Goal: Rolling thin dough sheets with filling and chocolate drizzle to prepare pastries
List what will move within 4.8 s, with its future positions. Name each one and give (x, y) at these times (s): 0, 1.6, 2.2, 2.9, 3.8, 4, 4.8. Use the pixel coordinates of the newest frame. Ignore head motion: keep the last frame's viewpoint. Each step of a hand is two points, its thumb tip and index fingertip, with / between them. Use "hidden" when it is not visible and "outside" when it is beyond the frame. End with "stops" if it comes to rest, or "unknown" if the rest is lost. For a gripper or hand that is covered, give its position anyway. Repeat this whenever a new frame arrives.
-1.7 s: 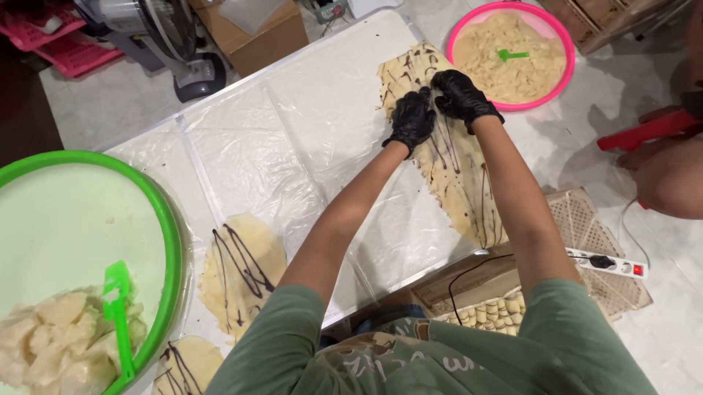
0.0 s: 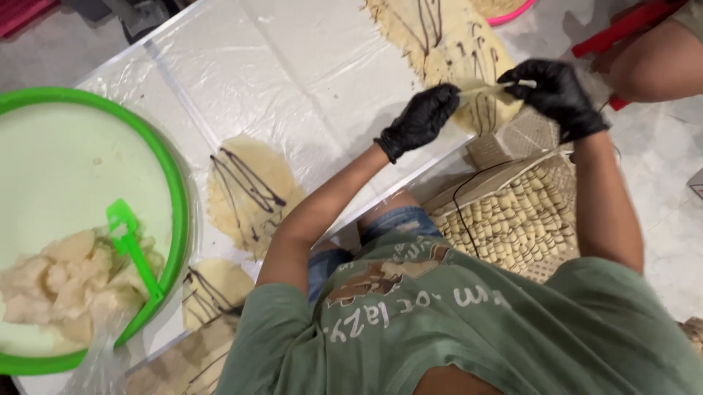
thin chocolate-drizzled dough sheet: (483, 108) (233, 169) stops
thin chocolate-drizzled dough sheet: (423, 20) (423, 20) (419, 24) (414, 29) (423, 22) (421, 23) (469, 106)
left hand: (452, 102)/(458, 99) (227, 238)/(223, 219) (350, 58)/(352, 41) outside outside outside (442, 98)/(448, 84)
right hand: (505, 89)/(505, 75) (297, 168)/(279, 175) (405, 30)/(404, 10) outside outside outside (479, 88)/(477, 77)

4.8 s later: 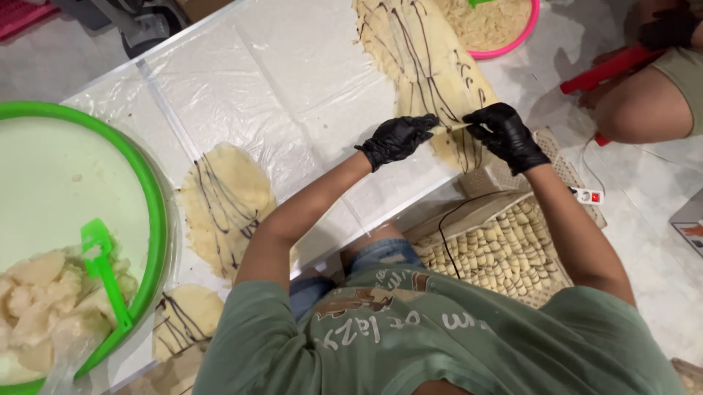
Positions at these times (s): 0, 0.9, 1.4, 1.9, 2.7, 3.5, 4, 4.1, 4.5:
thin chocolate-drizzled dough sheet: (456, 140) (295, 235) (186, 133) (216, 181) stops
thin chocolate-drizzled dough sheet: (409, 42) (409, 42) (409, 42) (409, 42) (417, 58) (413, 63) (425, 86) (439, 118) (433, 177)
left hand: (430, 131)/(435, 118) (236, 248)/(246, 217) (142, 167)/(150, 139) (205, 236)/(204, 216) (404, 34)/(394, 2) (396, 34)/(398, 12) (418, 108)/(427, 95) (427, 139)/(434, 125) (415, 172)/(419, 163)
right hand: (464, 126)/(463, 115) (293, 205)/(286, 203) (184, 113)/(179, 112) (300, 193)/(287, 188) (410, 11)/outside (410, 19)/(407, 0) (444, 103)/(434, 86) (452, 137)/(445, 119) (445, 172)/(438, 156)

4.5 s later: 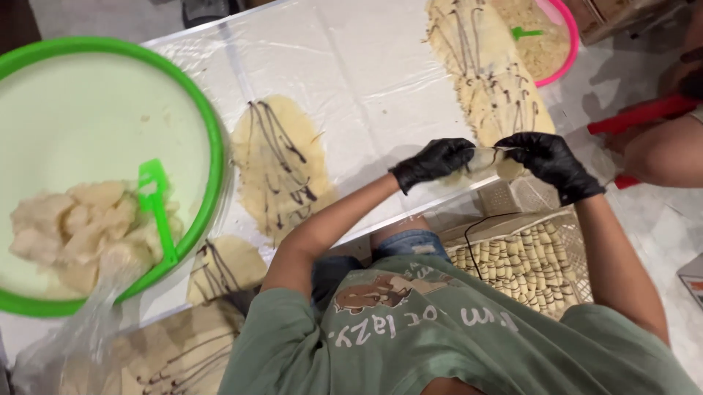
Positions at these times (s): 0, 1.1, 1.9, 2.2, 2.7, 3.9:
thin chocolate-drizzled dough sheet: (487, 162) (312, 173) (275, 117) (253, 110) (255, 119) (255, 119)
thin chocolate-drizzled dough sheet: (468, 37) (468, 37) (468, 37) (468, 37) (468, 37) (458, 52)
left hand: (471, 154)/(476, 147) (261, 192)/(263, 170) (234, 107)/(235, 95) (216, 101)/(216, 100) (243, 154)/(253, 142) (452, 15)/outside
right hand: (504, 155)/(499, 139) (319, 153)/(309, 142) (290, 84)/(285, 77) (269, 87)/(260, 81) (343, 156)/(333, 142) (470, 19)/(469, 15)

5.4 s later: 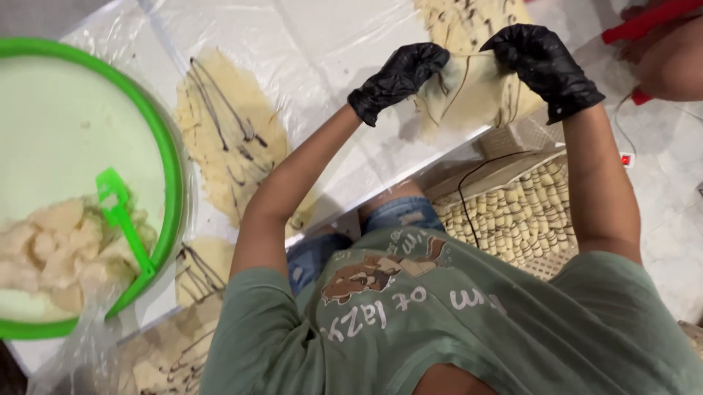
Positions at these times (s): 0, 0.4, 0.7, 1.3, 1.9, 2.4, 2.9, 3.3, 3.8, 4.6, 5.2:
thin chocolate-drizzled dough sheet: (470, 90) (406, 124) (372, 147) (325, 153) (262, 140) (225, 103) (218, 102) stops
left hand: (437, 62)/(446, 53) (376, 108)/(392, 100) (351, 130)/(355, 135) (290, 188)/(285, 153) (201, 137)/(203, 119) (189, 121)/(188, 115) (210, 152)/(205, 146) (295, 18)/outside outside outside outside
right hand: (490, 47)/(482, 50) (434, 123)/(429, 102) (405, 121)/(402, 105) (334, 125)/(331, 119) (254, 93)/(246, 86) (223, 90)/(220, 89) (307, 113)/(300, 90) outside outside outside outside

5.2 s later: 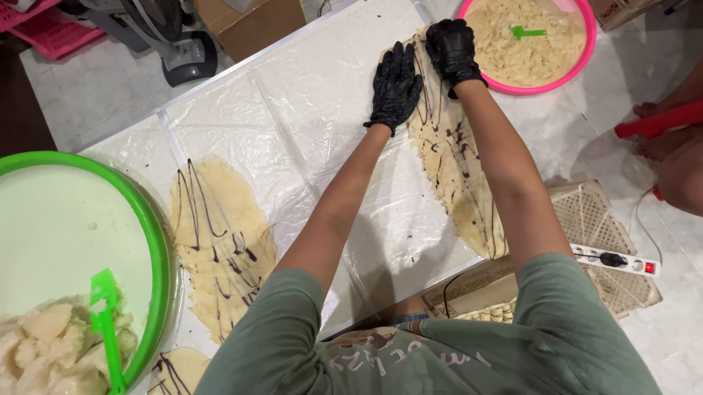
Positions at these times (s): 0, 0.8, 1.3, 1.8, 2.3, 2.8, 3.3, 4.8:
thin chocolate-drizzled dough sheet: (429, 88) (433, 86) (434, 83) (432, 88) (434, 86) (438, 92) (436, 89) (477, 153)
left hand: (419, 74)/(410, 45) (421, 46)/(422, 31) (418, 38)/(414, 24) (418, 47)/(414, 24) (417, 45)/(418, 28) (422, 45)/(426, 18) (431, 49)/(429, 50) (452, 165)/(460, 151)
right hand: (433, 40)/(437, 30) (445, 39)/(451, 27) (461, 31)/(466, 13) (449, 32)/(457, 16) (445, 34)/(449, 30) (442, 42)/(449, 51) (446, 53)/(447, 42) (513, 161)/(497, 150)

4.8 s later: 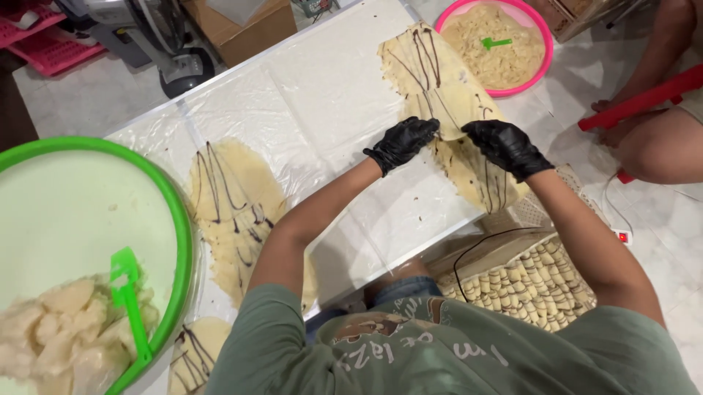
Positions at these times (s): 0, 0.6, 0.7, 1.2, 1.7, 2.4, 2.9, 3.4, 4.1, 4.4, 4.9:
thin chocolate-drizzled dough sheet: (453, 118) (392, 197) (353, 189) (264, 225) (254, 216) (218, 163) (222, 170) stops
left hand: (433, 136)/(439, 123) (341, 186)/(358, 154) (315, 189)/(324, 172) (213, 241)/(221, 220) (204, 204)/(204, 189) (198, 195)/(214, 194) (313, 185)/(318, 176) (435, 177)/(425, 145) (454, 162)/(448, 131) (457, 160)/(450, 129) (439, 139)/(430, 113)
right hand: (483, 127)/(470, 121) (420, 160)/(415, 150) (382, 170)/(378, 165) (292, 197)/(286, 190) (249, 178)/(247, 176) (268, 166)/(257, 171) (419, 140)/(427, 117) (443, 139)/(456, 112) (422, 41)/(421, 25) (419, 42)/(421, 37) (429, 36)/(427, 35)

